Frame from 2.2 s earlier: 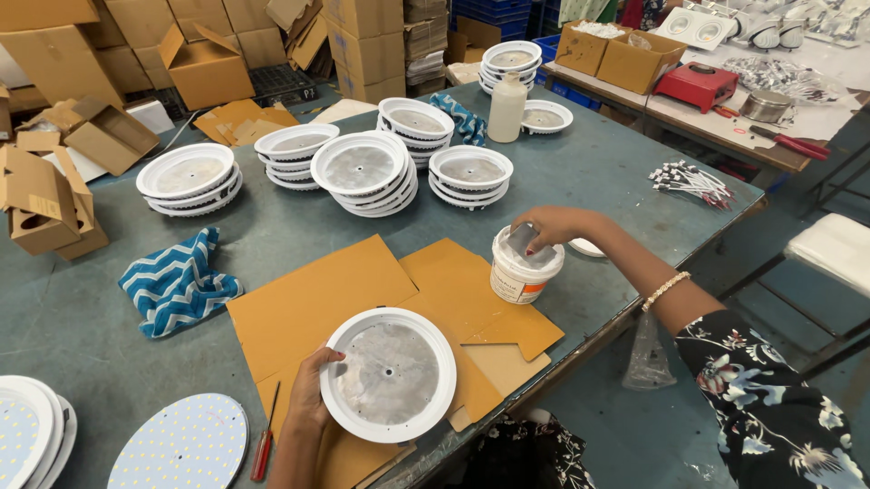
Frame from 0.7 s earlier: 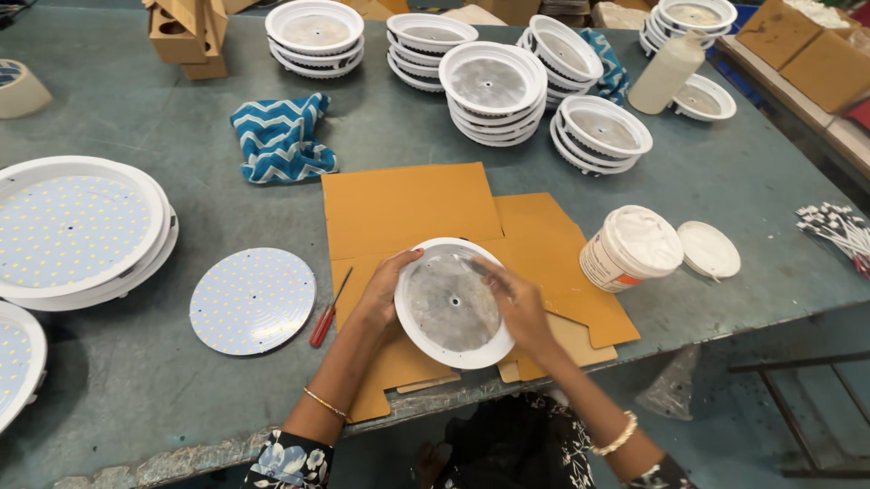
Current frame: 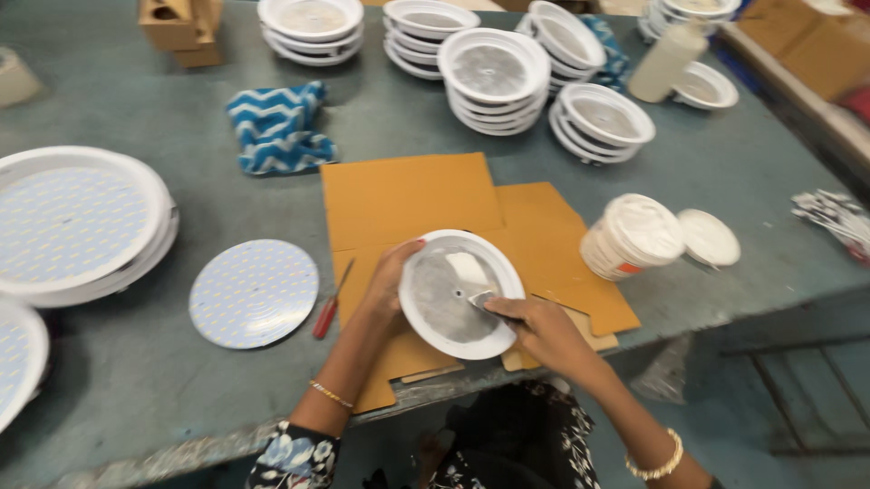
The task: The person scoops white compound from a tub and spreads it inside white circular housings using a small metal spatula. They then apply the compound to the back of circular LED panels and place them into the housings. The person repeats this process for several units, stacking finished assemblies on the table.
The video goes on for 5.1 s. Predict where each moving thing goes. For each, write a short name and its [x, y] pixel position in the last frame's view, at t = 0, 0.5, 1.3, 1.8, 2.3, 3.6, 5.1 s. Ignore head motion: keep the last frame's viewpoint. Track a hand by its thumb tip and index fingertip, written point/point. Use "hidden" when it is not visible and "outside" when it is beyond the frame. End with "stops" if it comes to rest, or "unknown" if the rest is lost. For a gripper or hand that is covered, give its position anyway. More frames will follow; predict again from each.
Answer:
white circular light housing: [459, 293] [452, 291] [450, 292] [449, 292] [456, 271] [470, 274] [474, 272]
small metal spatula: [487, 302] [677, 205] [660, 211] [660, 232] [648, 213] [510, 248] [513, 278]
left hand: [420, 242]/[432, 242] [418, 254]/[428, 256] [415, 252]/[425, 256] [414, 252]/[425, 256] [415, 237]/[428, 221] [433, 248]/[441, 220] [433, 243]/[445, 218]
right hand: [518, 321]/[490, 300] [681, 199]/[667, 178] [671, 207]/[658, 196] [676, 218]/[665, 207] [663, 205]/[664, 200] [516, 241]/[516, 239] [531, 286]/[508, 275]

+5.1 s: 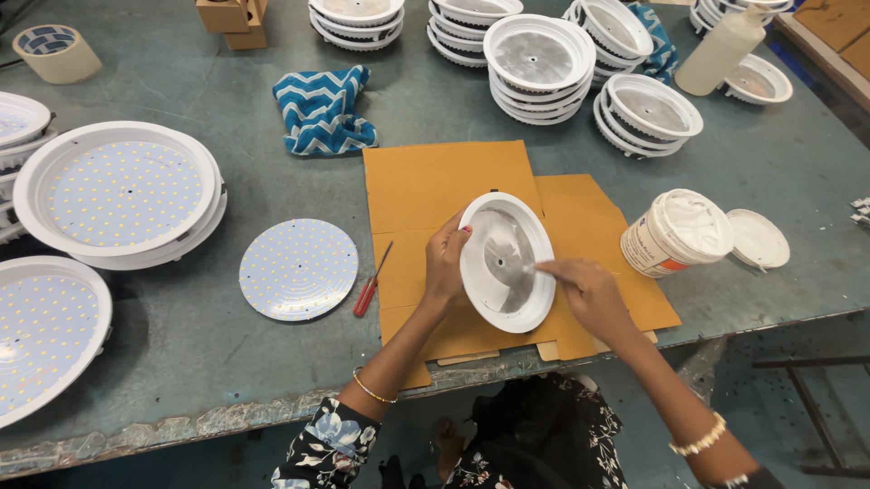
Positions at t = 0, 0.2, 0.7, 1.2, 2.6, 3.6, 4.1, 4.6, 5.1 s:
white circular light housing: [504, 262] [501, 262] [505, 267] [504, 266] [503, 267] [495, 270] stops
small metal spatula: [544, 270] [533, 263] [513, 309] [533, 262] [524, 213] [470, 279] [508, 244] [511, 269] [512, 308]
left hand: [465, 231]/[478, 207] [465, 232]/[475, 207] [469, 246]/[475, 213] [467, 242]/[475, 209] [469, 246]/[475, 213] [447, 243]/[463, 217] stops
right hand: [561, 280]/[538, 267] [549, 273]/[531, 257] [506, 313]/[515, 312] [541, 272]/[524, 254] [513, 218]/[517, 230] [491, 299]/[461, 275] [512, 255]/[497, 236] [521, 285]/[508, 267] [518, 311]/[503, 291]

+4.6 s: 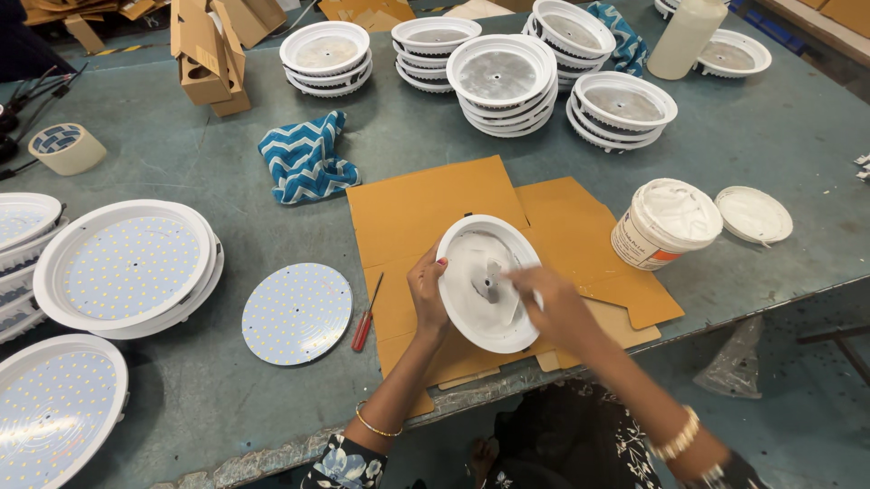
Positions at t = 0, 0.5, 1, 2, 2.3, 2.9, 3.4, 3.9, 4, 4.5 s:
small metal spatula: [511, 280] [519, 318] [520, 320] [512, 268] [525, 326] [534, 285] [467, 255] [473, 294] [495, 340] [504, 292]
left hand: [440, 265]/[453, 237] [442, 265]/[454, 238] [443, 266]/[452, 237] [450, 268]/[458, 236] [450, 269]/[458, 237] [453, 267]/[460, 235] [451, 263]/[459, 234] [444, 258]/[459, 234] [442, 257]/[459, 235] [427, 251]/[445, 240]
right hand: [525, 294]/[508, 278] [525, 320]/[508, 303] [531, 333]/[518, 313] [522, 279]/[504, 260] [530, 325]/[514, 306] [533, 289]/[536, 284] [474, 270]/[470, 254] [493, 309]/[465, 282] [518, 346]/[479, 324] [514, 308]/[502, 283]

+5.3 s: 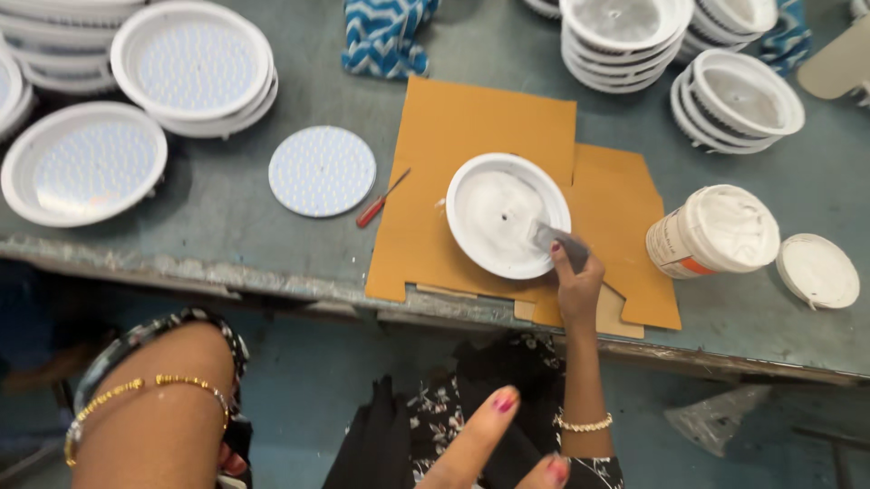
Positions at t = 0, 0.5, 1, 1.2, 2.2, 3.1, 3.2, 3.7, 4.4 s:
small metal spatula: [559, 243] [566, 239] [565, 242] [557, 243] [684, 220] [747, 187] [751, 181] [760, 181] [698, 218]
round LED panel with metal back: [322, 170] [322, 170] [322, 170] [322, 170] [292, 149] [495, 227] [550, 246] [558, 254] [547, 256]
right hand: [557, 246]/[559, 239] [561, 243]/[562, 235] [561, 243]/[563, 237] [553, 243]/[554, 236] [691, 225]/[676, 215] [753, 182]/[742, 171] [758, 177]/[746, 168] [778, 179]/[765, 168] [700, 211]/[684, 207]

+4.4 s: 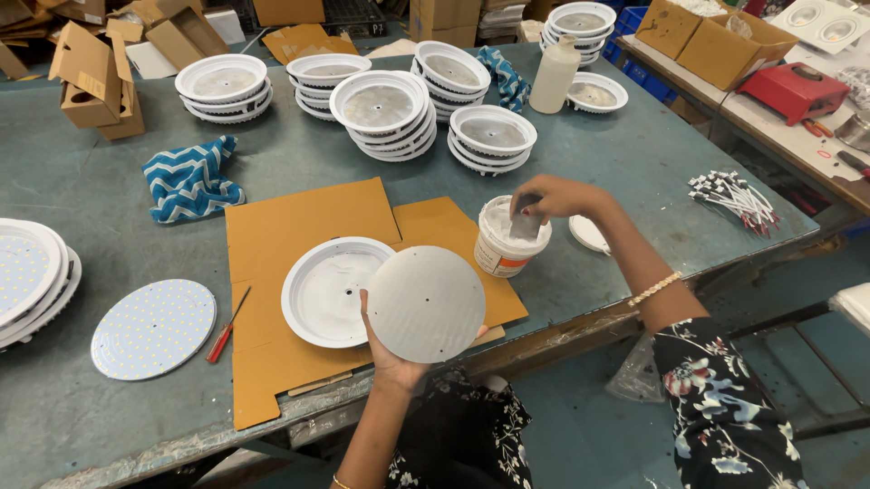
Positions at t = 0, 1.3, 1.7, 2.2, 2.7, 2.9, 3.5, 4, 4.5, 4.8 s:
small metal spatula: [526, 220] [455, 321] [525, 207] [516, 221] [521, 209] [527, 204] [459, 295] [494, 269] [483, 294] [502, 275]
round LED panel with metal back: [426, 303] [460, 300] [459, 304] [456, 309] [455, 304] [455, 298] [447, 293] [455, 297] stops
left hand: [362, 292]/[418, 271] [411, 287]/[454, 271] [411, 286]/[455, 271] [406, 291]/[450, 277] [405, 285]/[447, 270] [403, 280]/[449, 264] [395, 280]/[437, 260] [432, 290]/[455, 275] [442, 289]/[460, 274] [439, 291]/[463, 278]
right hand: [524, 215]/[514, 216] [488, 335]/[462, 310] [529, 205]/[515, 198] [510, 217]/[501, 205] [519, 206]/[523, 195] [528, 206]/[533, 193] [468, 317]/[455, 288] [485, 268]/[482, 264] [480, 296]/[474, 276] [494, 274]/[495, 268]

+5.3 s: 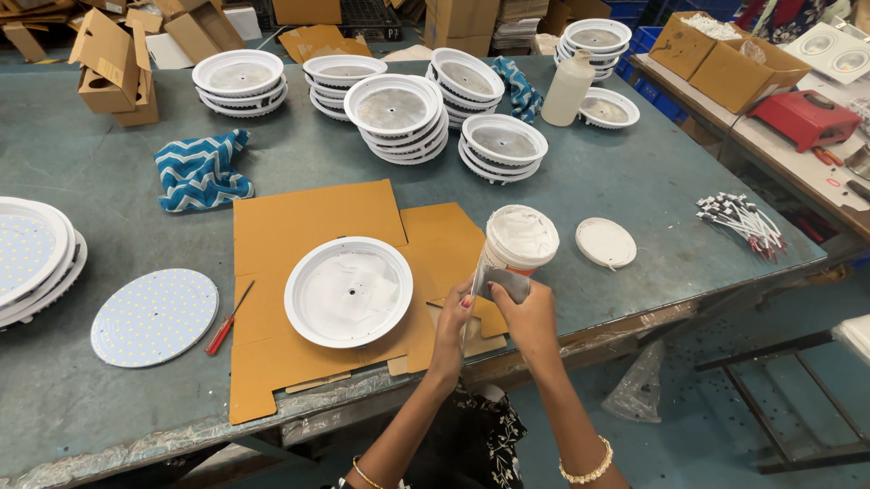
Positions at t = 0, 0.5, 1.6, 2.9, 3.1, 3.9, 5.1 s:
small metal spatula: [504, 284] [487, 328] [525, 333] [525, 336] [516, 307] [511, 337] [522, 313]
left hand: [466, 300]/[478, 278] [454, 285]/[477, 287] [427, 277]/[473, 275] [430, 289]/[470, 282] [438, 289]/[478, 284] [454, 291]/[473, 276] [455, 299]/[487, 291]
right hand: [492, 286]/[495, 281] [481, 326]/[474, 302] [518, 332]/[501, 310] [516, 332]/[502, 314] [511, 308]/[497, 291] [504, 336]/[500, 321] [509, 311]/[502, 295]

